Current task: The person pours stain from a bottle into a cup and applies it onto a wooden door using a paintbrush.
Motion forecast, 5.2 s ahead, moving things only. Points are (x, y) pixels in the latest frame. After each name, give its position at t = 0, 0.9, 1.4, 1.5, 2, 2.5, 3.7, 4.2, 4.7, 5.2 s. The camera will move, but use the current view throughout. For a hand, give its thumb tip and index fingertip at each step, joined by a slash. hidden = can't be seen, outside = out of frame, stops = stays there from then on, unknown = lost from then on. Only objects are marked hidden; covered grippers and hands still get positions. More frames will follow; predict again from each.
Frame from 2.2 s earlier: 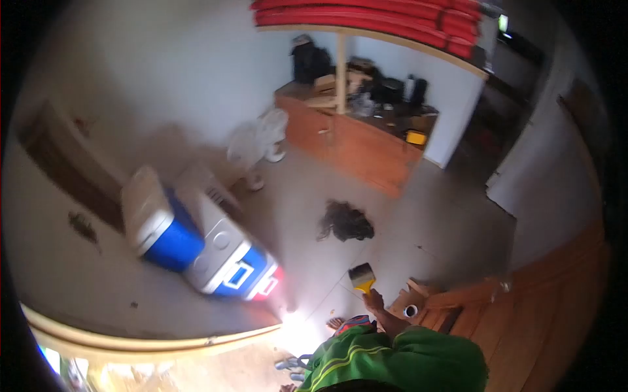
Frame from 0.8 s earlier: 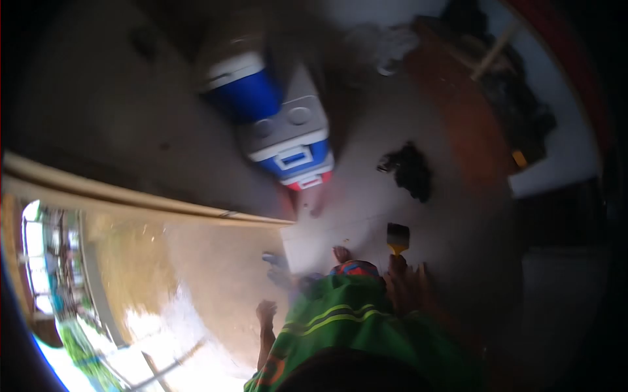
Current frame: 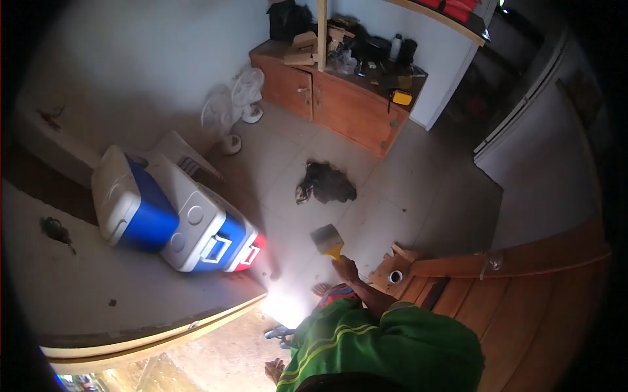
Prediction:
wide yellow-handled paintbrush with black bristles: (331, 246) (275, 250) (251, 276) (259, 275) (300, 289) (282, 301) (224, 313) (208, 318) (223, 311) (261, 347)
left hand: (263, 361)/(272, 360) (291, 374)/(296, 373) (315, 384)/(322, 383) (307, 386)/(314, 384) outside outside (217, 359)/(219, 359) (214, 360)/(215, 359) outside (177, 351)/(177, 350)
right hand: (331, 261)/(336, 260) (283, 267)/(285, 263) (264, 291)/(269, 285) (274, 286)/(279, 282) (303, 300)/(307, 294) (287, 310)/(294, 307) (202, 321)/(204, 313) (188, 329)/(191, 326) (200, 322)/(200, 316) (256, 347)/(263, 347)

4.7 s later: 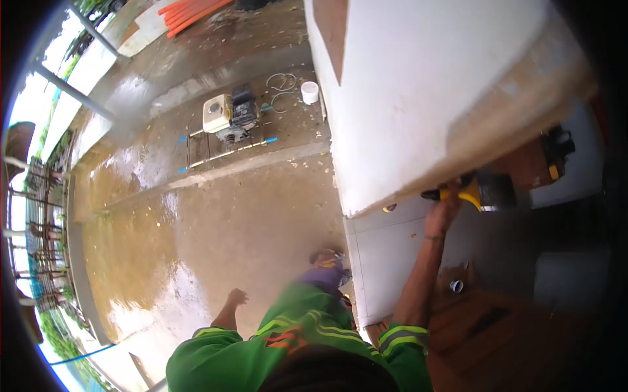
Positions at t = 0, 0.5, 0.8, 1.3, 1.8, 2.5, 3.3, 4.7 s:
wide yellow-handled paintbrush with black bristles: (478, 194) (389, 264) (339, 205) (310, 92) stops
narrower yellow-handled paintbrush with tan bristles: hidden hidden hidden (228, 120) (228, 119) (221, 83) (124, 188) (265, 312)
left hand: (247, 291)/(250, 293) (231, 199)/(230, 199) (220, 154)/(223, 158) (226, 125)/(225, 132) (228, 121)/(232, 126) (220, 92)/(218, 95) (127, 196)/(131, 199) (273, 341)/(286, 347)
right hand: (452, 185)/(450, 178) (379, 259)/(381, 264) (330, 214)/(337, 219) (304, 90)/(310, 93) (306, 95)/(313, 93) (217, 66)/(218, 69) (106, 168)/(111, 182) (259, 305)/(260, 302)

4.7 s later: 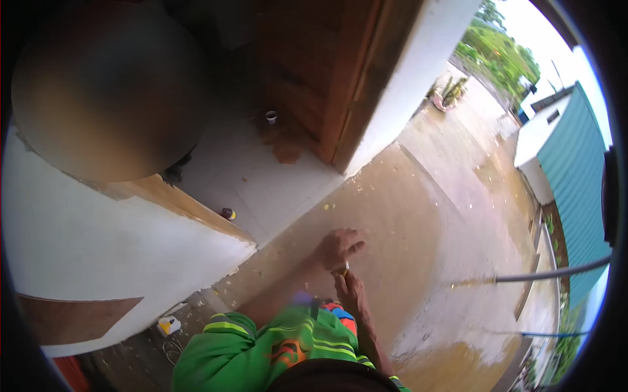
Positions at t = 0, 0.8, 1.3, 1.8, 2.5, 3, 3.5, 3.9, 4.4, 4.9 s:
narrower yellow-handled paintbrush with tan bristles: (342, 269) (291, 158) (300, 109) (296, 96) (220, 61) (240, 94) (163, 78) (157, 84) (182, 105) (210, 91)
left hand: (361, 245)/(364, 231) (268, 128)/(268, 129) (258, 88)/(265, 94) (214, 104)/(213, 107) (192, 145)/(196, 153) (127, 96)/(131, 100) (113, 132)/(116, 137) (106, 135)/(109, 137) (117, 114)/(122, 116) (164, 70)/(163, 75)
right hand: (340, 277)/(341, 278) (302, 169)/(290, 159) (305, 113)/(303, 117) (300, 99)/(300, 99) (223, 63)/(227, 64) (238, 100)/(242, 99) (163, 79)/(166, 80) (153, 86)/(155, 88) (174, 105)/(176, 111) (202, 88)/(201, 95)

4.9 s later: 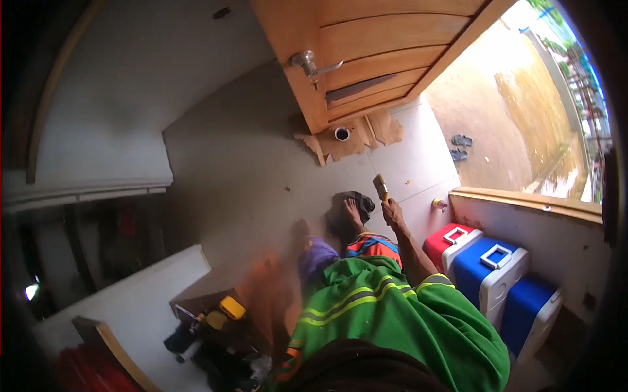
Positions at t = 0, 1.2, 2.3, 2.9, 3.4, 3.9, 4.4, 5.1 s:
narrower yellow-handled paintbrush with tan bristles: (383, 191) (363, 153) (353, 138) (359, 147) (350, 160) (355, 150) (342, 132) (345, 132)
left hand: (275, 283)/(281, 284) (290, 89)/(280, 88) (305, 97)/(294, 87) (353, 140)/(357, 143) (355, 145)/(355, 148) (336, 140)/(339, 140) (310, 106)/(301, 98) (308, 107)/(295, 98)
right hand: (385, 201)/(386, 204) (361, 164)/(361, 161) (364, 143)/(361, 141) (360, 160)/(361, 156) (353, 168)/(353, 166) (358, 155)/(357, 155) (342, 130)/(344, 132) (344, 131)/(346, 131)

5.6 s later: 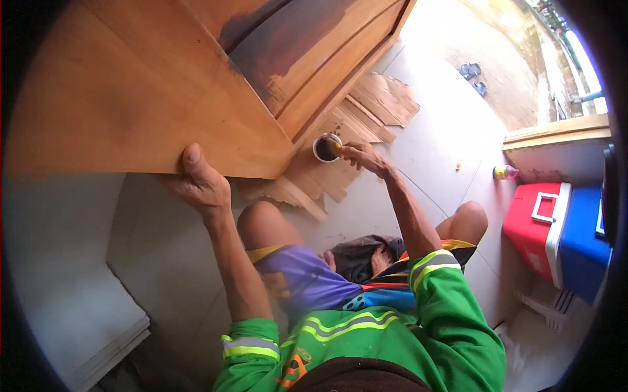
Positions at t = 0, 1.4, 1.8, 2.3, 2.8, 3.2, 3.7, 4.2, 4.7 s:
narrower yellow-handled paintbrush with tan bristles: (337, 148) (413, 30) (343, 80) (327, 121) (340, 106) (371, 48) (402, 33) (400, 34) (342, 103)
left hand: (191, 148)/(146, 143) (181, 163)/(145, 148) (188, 161)/(141, 158) (189, 165)/(146, 159) (186, 167)/(139, 164) (185, 166)/(142, 162) (193, 164)/(146, 163) stops
right hand: (343, 152)/(342, 156) (416, 53)/(414, 42) (372, 106)/(366, 90) (363, 135)/(358, 118) (377, 126)/(369, 100) (388, 82)/(382, 60) (400, 62)/(402, 48) (407, 53)/(404, 44) (364, 120)/(358, 104)

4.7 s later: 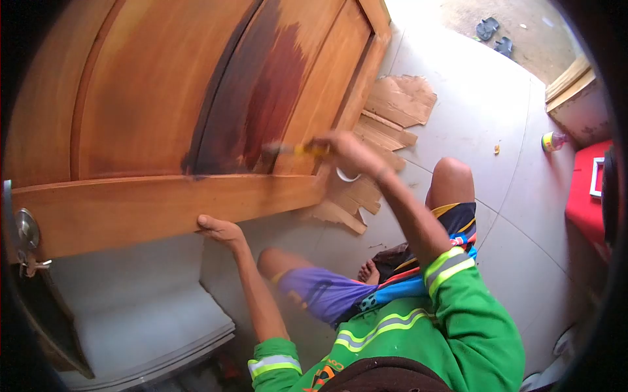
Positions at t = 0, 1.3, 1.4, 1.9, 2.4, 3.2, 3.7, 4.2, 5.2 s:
narrower yellow-handled paintbrush with tan bristles: (292, 149) (215, 172) (215, 175) (201, 171) (249, 182) (285, 41) (284, 79) (304, 115) (332, 166)
left hand: (200, 217)/(186, 216) (197, 223)/(187, 217) (199, 222)/(187, 217) (199, 220)/(189, 215) (204, 219)/(191, 214) (200, 222)/(192, 215) (201, 220)/(191, 215) (200, 221)/(188, 218) (204, 217)/(196, 205)
right hand: (317, 155)/(310, 142) (247, 183)/(240, 172) (253, 190)/(243, 176) (244, 179)/(222, 168) (279, 189)/(262, 180) (299, 65)/(298, 52) (306, 92)/(303, 79) (317, 149)/(316, 133) (336, 161)/(338, 157)

